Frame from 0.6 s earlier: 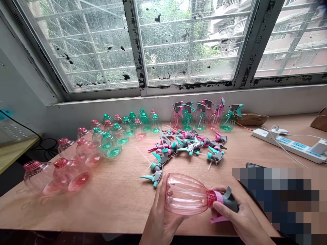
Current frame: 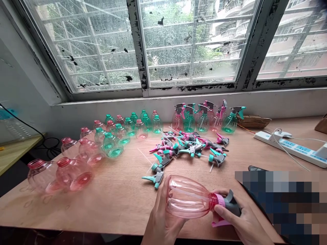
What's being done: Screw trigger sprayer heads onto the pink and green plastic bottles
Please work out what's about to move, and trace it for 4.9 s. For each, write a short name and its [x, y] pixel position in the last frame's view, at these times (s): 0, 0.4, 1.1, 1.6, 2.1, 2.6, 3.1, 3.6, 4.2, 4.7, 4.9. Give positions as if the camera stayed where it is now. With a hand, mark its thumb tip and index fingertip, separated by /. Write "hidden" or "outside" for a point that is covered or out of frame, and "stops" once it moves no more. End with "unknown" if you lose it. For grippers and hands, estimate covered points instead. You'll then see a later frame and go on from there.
left hand: [186, 214]/[167, 178] [183, 211]/[168, 178] [187, 217]/[167, 178] [185, 214]/[168, 178] [184, 212]/[167, 177] [185, 212]/[168, 177] [189, 218]/[168, 178] [190, 222]/[168, 178] [189, 218]/[169, 178] stops

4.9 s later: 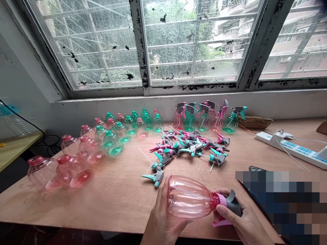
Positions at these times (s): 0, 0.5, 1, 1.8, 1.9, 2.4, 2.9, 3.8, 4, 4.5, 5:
left hand: [189, 215]/[169, 177] [189, 216]/[170, 177] [189, 217]/[170, 177] [189, 216]/[170, 177] [189, 216]/[170, 177] [189, 215]/[170, 177] [190, 223]/[169, 177] [189, 220]/[169, 176] [183, 211]/[170, 177] [189, 220]/[169, 177] [189, 218]/[170, 177]

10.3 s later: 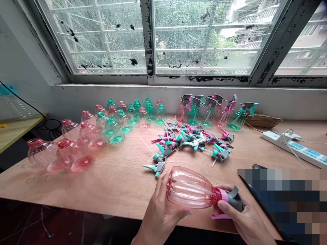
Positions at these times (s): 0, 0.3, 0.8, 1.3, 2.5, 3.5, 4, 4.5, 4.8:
left hand: [193, 212]/[174, 169] [191, 209]/[174, 169] [185, 202]/[172, 168] [192, 214]/[172, 168] [190, 209]/[172, 168] stops

